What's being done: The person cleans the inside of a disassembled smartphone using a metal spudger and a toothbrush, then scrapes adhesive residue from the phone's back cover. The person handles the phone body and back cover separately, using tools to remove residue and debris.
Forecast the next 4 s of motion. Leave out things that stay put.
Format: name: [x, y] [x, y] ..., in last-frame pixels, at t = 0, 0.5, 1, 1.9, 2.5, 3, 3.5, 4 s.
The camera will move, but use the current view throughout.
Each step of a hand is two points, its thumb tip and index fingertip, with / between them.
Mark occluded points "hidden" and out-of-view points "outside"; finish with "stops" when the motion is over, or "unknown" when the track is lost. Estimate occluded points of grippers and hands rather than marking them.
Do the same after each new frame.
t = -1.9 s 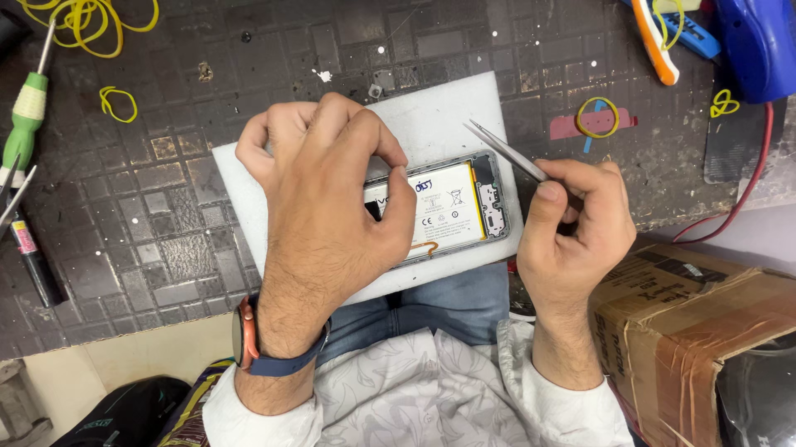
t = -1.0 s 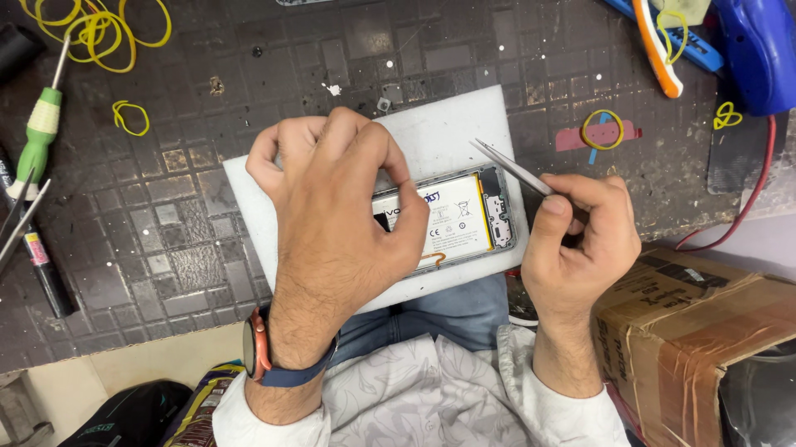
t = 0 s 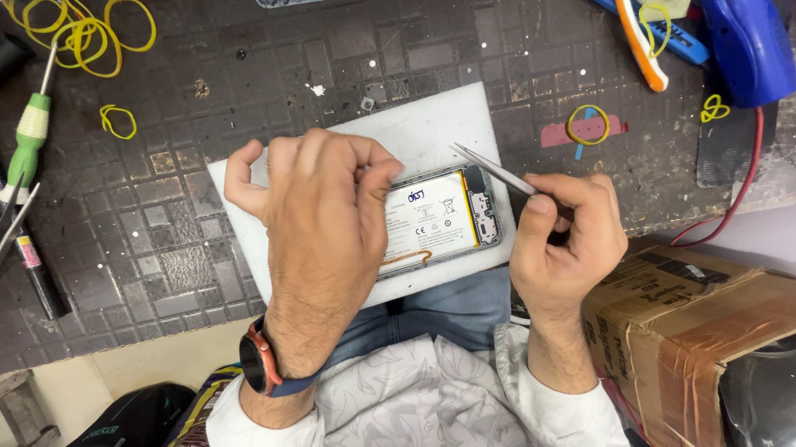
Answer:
silver metal tweezers: [512, 181] [563, 166] [601, 193] [550, 300] [549, 291] [549, 290] [538, 295] [576, 276]
left hand: [388, 161]/[379, 173] [291, 135]/[314, 160] [187, 134]/[234, 168] [390, 196]/[370, 171] [391, 195]/[374, 188] [391, 194]/[375, 183] [381, 194]/[365, 183] [336, 163]/[366, 178]
right hand: [538, 186]/[538, 186] [558, 183]/[569, 177] [617, 224]/[635, 223] [555, 324]/[580, 311] [553, 308]/[577, 299] [543, 303]/[571, 300] [531, 301]/[559, 302] [547, 269]/[572, 252]

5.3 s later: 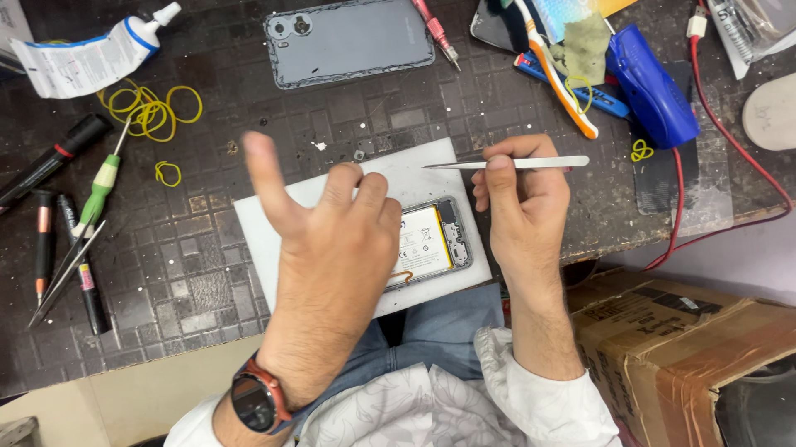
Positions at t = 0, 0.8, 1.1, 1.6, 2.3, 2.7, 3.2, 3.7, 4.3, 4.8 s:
silver metal tweezers: [507, 164] [510, 161] [508, 162] [456, 178] [438, 204] [446, 207] [463, 211] [466, 212] [453, 220] [504, 188]
left hand: [379, 212]/[374, 225] [382, 205]/[368, 210] [334, 162]/[334, 162] [302, 135]/[295, 147] [312, 127]/[300, 132] [345, 173]/[335, 177] [339, 167]/[330, 180] [343, 170]/[333, 181] [339, 169]/[334, 178] [343, 176]/[338, 185]
right hand: [495, 156]/[494, 157] [503, 150]/[498, 151] [507, 152]/[501, 153] [449, 171]/[462, 169] [421, 220]/[428, 208] [417, 229]/[423, 214] [419, 210]/[429, 200] [421, 210]/[424, 200] [419, 219]/[418, 211] [490, 213]/[503, 192]

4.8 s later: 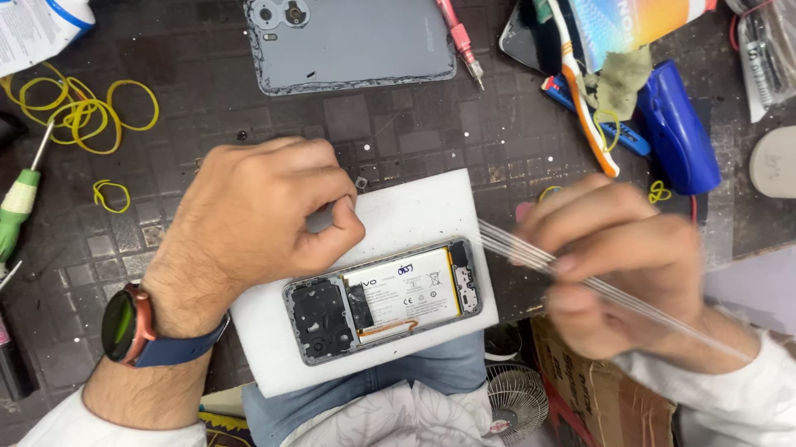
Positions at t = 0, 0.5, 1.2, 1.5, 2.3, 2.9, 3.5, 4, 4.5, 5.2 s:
silver metal tweezers: [597, 287] [518, 281] [485, 282] [487, 284] [591, 299] [531, 118] [485, 117] stops
orange and white toothbrush: [573, 77] [573, 77] [573, 77] [573, 77] [573, 77] [575, 75] [668, 162] [745, 94] [633, 203] [493, 341]
olive green cloth: [622, 82] [622, 82] [622, 82] [622, 82] [622, 82] [626, 79] [577, 213] [625, 149] [583, 136] [583, 136]
left hand: [342, 196]/[333, 204] [346, 204]/[333, 210] [350, 209]/[338, 218] [362, 237]/[352, 233] [391, 238]/[360, 233] [385, 231]/[347, 232] [379, 228]/[341, 229] [379, 225]/[343, 226] [374, 212]/[338, 219] [303, 154]/[276, 194]
right hand: [545, 285]/[562, 260] [486, 275]/[488, 270] [446, 277]/[456, 267] [444, 279]/[453, 269] [589, 306]/[570, 287] [580, 117]/[616, 101] [650, 227]/[640, 213] [732, 132]/[700, 124] unknown

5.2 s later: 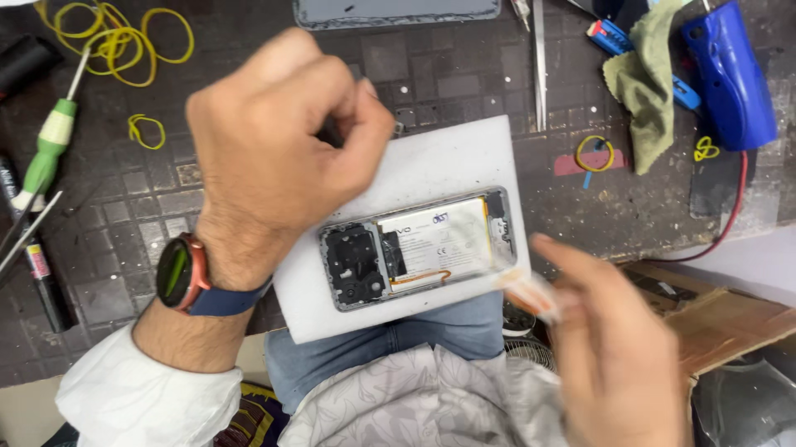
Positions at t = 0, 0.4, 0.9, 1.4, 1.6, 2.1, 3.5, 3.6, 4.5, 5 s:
orange and white toothbrush: [535, 298] [405, 302] [518, 237] [540, 287] [537, 237] [384, 289] [366, 314] [394, 288] [464, 348] [478, 363]
left hand: [361, 85]/[331, 126] [339, 66]/[315, 109] [349, 73]/[325, 114] [436, 169]/[393, 175] [434, 168]/[389, 174] [380, 102]/[362, 151] [400, 106]/[352, 142] [393, 102]/[350, 142] [429, 151]/[381, 172] [430, 153]/[384, 172]
right hand: [563, 295]/[541, 252] [430, 330]/[424, 285] [527, 281]/[514, 231] [548, 306]/[549, 259] [543, 276]/[546, 232] [422, 346]/[393, 282] [414, 348]/[379, 288] [436, 336]/[399, 275] [481, 379]/[459, 338] [474, 378]/[476, 361]

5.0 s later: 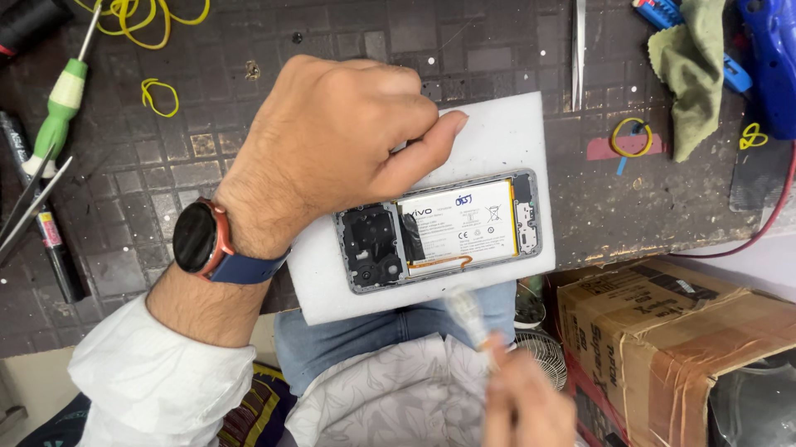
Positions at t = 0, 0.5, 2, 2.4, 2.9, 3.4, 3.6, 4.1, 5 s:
orange and white toothbrush: [493, 348] [598, 265] [495, 11] [495, 11] [495, 11] [495, 11] hidden hidden hidden
grey phone back cover: outside outside outside outside outside outside outside outside [457, 34]
left hand: [455, 122]/[404, 144] outside/[291, 5] outside/[344, 25] outside/[341, 37] outside/[341, 28] outside outside outside/[382, 14] [413, 57]/[374, 100]
right hand: [488, 363]/[490, 346] [596, 286]/[617, 250] outside outside outside outside/[442, 3] outside [476, 57]/[476, 1] outside

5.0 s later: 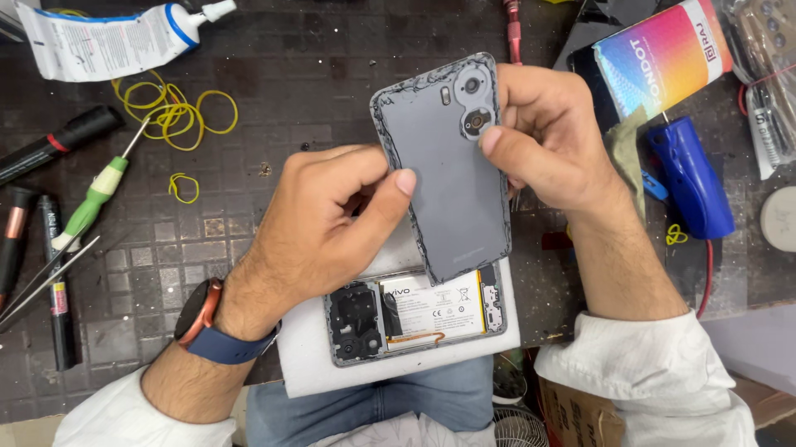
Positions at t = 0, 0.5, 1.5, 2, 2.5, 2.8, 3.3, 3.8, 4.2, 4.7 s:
grey phone back cover: [443, 168] [443, 181] [447, 190] [434, 207] [436, 202] [438, 197] [438, 206] [441, 216] [445, 204] [421, 238]
left hand: [412, 183]/[381, 209] [400, 194]/[366, 212] [386, 171]/[407, 170] [368, 182]/[395, 164] [369, 184]/[396, 154] [380, 187]/[398, 165] [388, 193]/[402, 175] [382, 198]/[400, 182] [390, 200]/[401, 189] [358, 192]/[383, 192]
right hand: [496, 137]/[469, 124] [488, 156]/[487, 163] [486, 160]/[502, 171] [480, 180]/[460, 173] [479, 178]/[468, 173] [483, 174]/[468, 168] [477, 179]/[476, 183] [478, 187]/[468, 190] [480, 180]/[471, 184] [591, 134]/[601, 153]

